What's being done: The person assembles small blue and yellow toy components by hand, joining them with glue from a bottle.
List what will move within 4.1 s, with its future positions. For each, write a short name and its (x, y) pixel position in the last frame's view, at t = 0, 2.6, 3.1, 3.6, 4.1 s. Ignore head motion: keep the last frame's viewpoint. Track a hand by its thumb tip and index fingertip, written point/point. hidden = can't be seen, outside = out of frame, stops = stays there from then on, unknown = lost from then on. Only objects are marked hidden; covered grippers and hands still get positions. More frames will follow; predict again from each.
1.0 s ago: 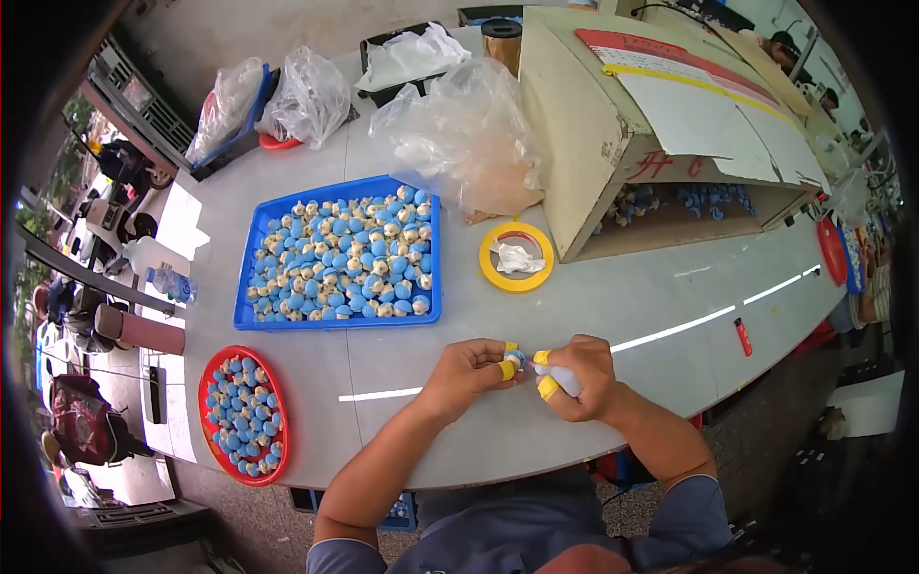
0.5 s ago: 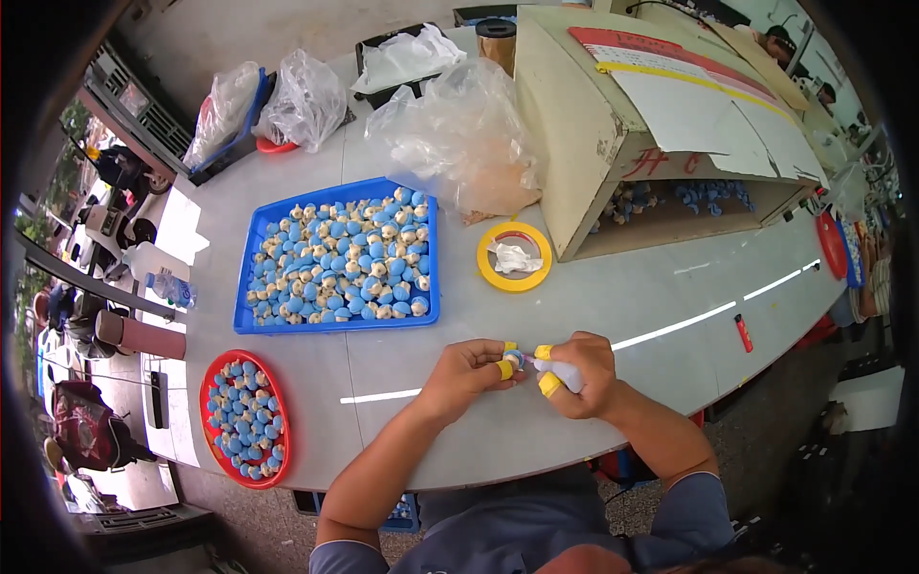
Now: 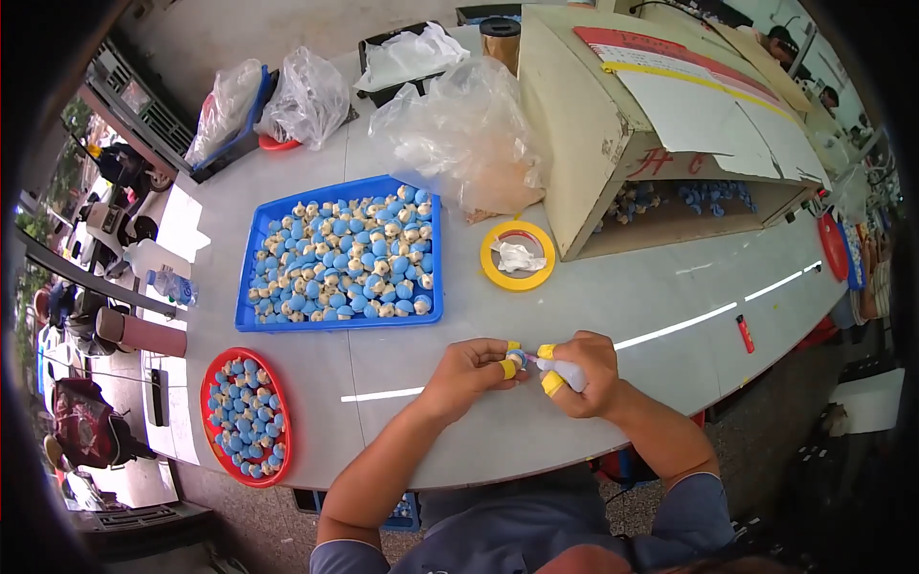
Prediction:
small white glue bottle: (564, 373) (774, 327) stops
right hand: (552, 373)/(554, 356) (552, 362)/(540, 339) (544, 355)/(537, 339) (550, 347)/(547, 334) (549, 345)/(547, 332)

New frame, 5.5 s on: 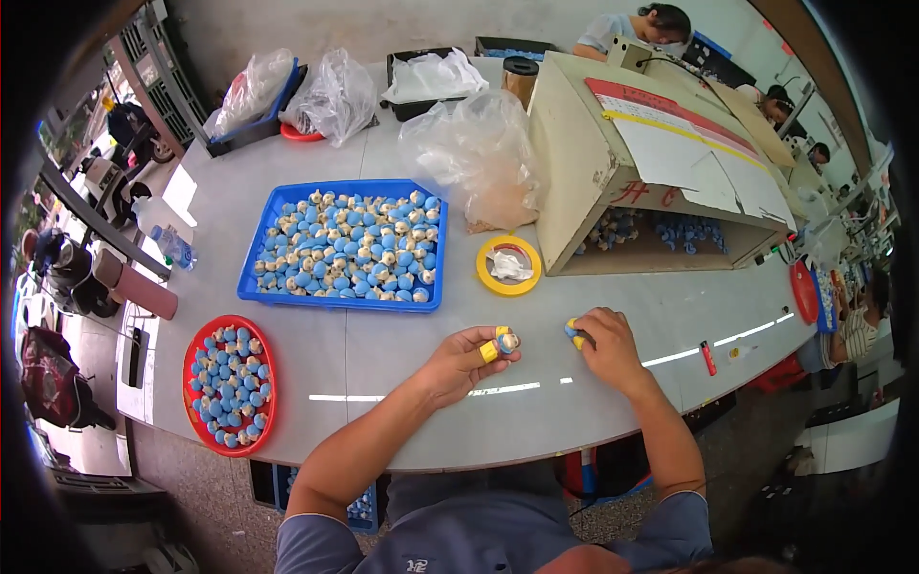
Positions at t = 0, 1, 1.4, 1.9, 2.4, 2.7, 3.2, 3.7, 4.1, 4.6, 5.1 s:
small blue toy cap: (572, 330) (528, 342) (517, 346) (518, 346) (517, 344) (516, 346) (519, 344) (506, 349) hidden hidden hidden
left hand: (499, 341)/(509, 332) (504, 342)/(516, 336) (504, 346)/(518, 339) (505, 344)/(519, 338) (504, 342)/(517, 336) (505, 342)/(518, 338) (505, 337)/(519, 346) (498, 345)/(505, 347) (498, 349)/(502, 350) (507, 350)/(506, 357) (509, 354)/(504, 363)
right hand: (589, 337)/(580, 327) (539, 353)/(536, 330) (531, 356)/(524, 334) (532, 356)/(525, 334) (527, 354)/(529, 335) (526, 355)/(528, 338) (513, 356)/(525, 344) (513, 342)/(518, 354) (510, 342)/(516, 353) (518, 349)/(523, 362) (520, 351)/(525, 364)

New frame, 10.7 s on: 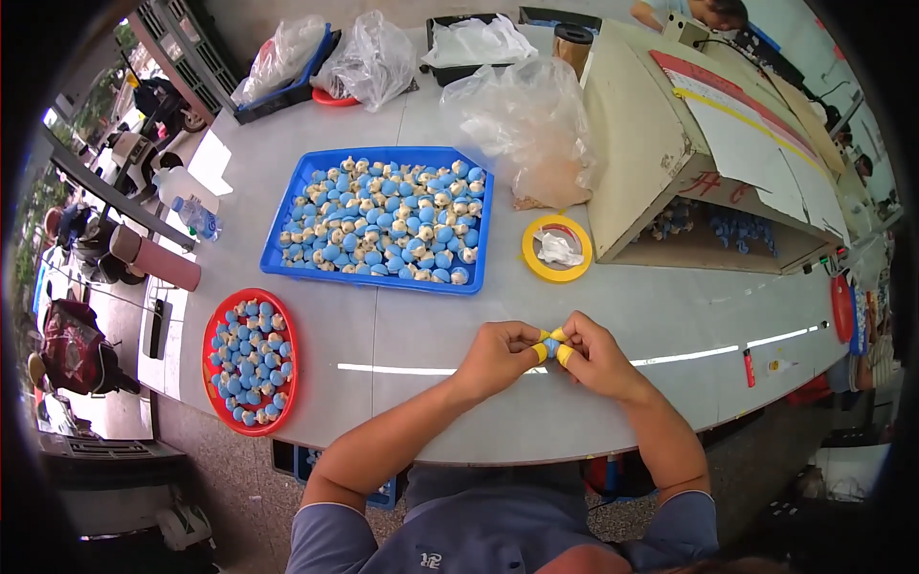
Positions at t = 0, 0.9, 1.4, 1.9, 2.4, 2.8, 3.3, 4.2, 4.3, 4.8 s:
blue and cream toy head: (551, 349) (551, 339) (551, 336) (518, 320) hidden hidden hidden hidden hidden hidden
small blue toy cap: (551, 347) (553, 338) (550, 334) (517, 319) hidden hidden hidden hidden hidden hidden
blue and cream toy head: hidden hidden hidden hidden hidden hidden hidden (696, 240) (647, 269) (557, 339)
left hand: (541, 352)/(544, 341) (537, 336)/(546, 330) (549, 339)/(549, 331) (526, 334)/(519, 314) (269, 401)/(244, 397) (397, 364)/(392, 362) (542, 331)/(543, 326) (545, 337)/(547, 323) (548, 337)/(547, 318) (553, 343)/(555, 326)
right hand: (564, 352)/(568, 345) (564, 331)/(563, 333) (563, 330)/(564, 335) (568, 317)/(574, 327) (565, 318)/(570, 325) (550, 321)/(550, 324) (692, 240)/(704, 215) (701, 241)/(706, 219) (649, 279)/(661, 248) (573, 359)/(579, 321)

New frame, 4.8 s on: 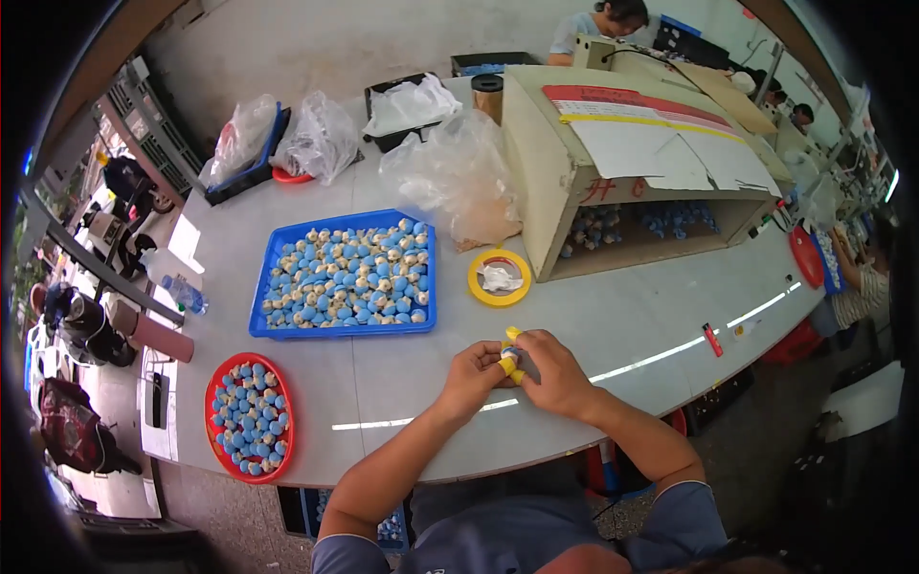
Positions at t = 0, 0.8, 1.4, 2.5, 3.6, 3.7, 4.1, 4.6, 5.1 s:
small white glue bottle: (740, 331) (734, 321) (548, 360) (536, 372) (538, 379) (539, 378) (539, 375) (568, 353) (711, 316)
blue and cream toy head: (510, 356) (496, 364) (501, 365) (503, 375) (499, 368) (499, 368) (502, 369) (499, 362) (500, 361)
left hand: (508, 360)/(508, 347) (492, 371)/(493, 356) (498, 364)/(505, 358) (499, 381)/(509, 368) (497, 368)/(503, 363) (498, 368)/(504, 363) (500, 370)/(507, 364) (494, 364)/(501, 358) (493, 367)/(499, 351)
right hand: (528, 370)/(522, 334) (722, 318)/(729, 316) (537, 369)/(544, 349) (528, 378)/(532, 362) (527, 384)/(531, 369) (527, 382)/(532, 368) (530, 380)/(534, 365) (557, 363)/(568, 343) (699, 320)/(704, 311)

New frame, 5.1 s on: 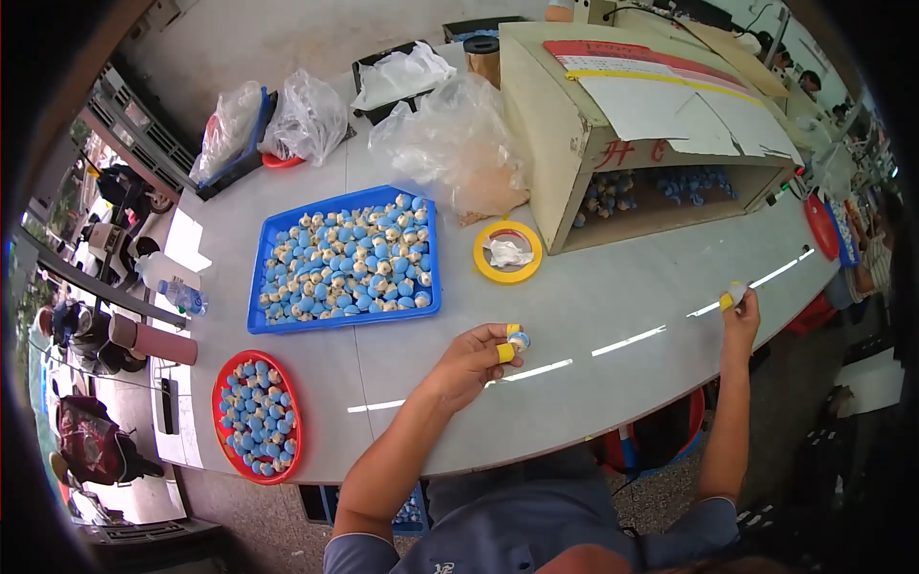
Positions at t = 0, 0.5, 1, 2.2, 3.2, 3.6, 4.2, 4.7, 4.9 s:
small white glue bottle: (737, 293) (760, 295) (749, 296) stops
left hand: (511, 348)/(517, 331) (522, 355)/(524, 335) (516, 353)/(518, 338) (527, 355)/(527, 342) (519, 339)/(526, 326) (523, 335)/(533, 325) stops
right hand: (724, 296)/(729, 286) (748, 297)/(759, 294) (672, 241)/(674, 220) (644, 216)/(641, 197) (547, 336)/(540, 319) (556, 337)/(546, 321) (555, 342)/(543, 327) (549, 342)/(546, 329) (547, 342)/(543, 332)

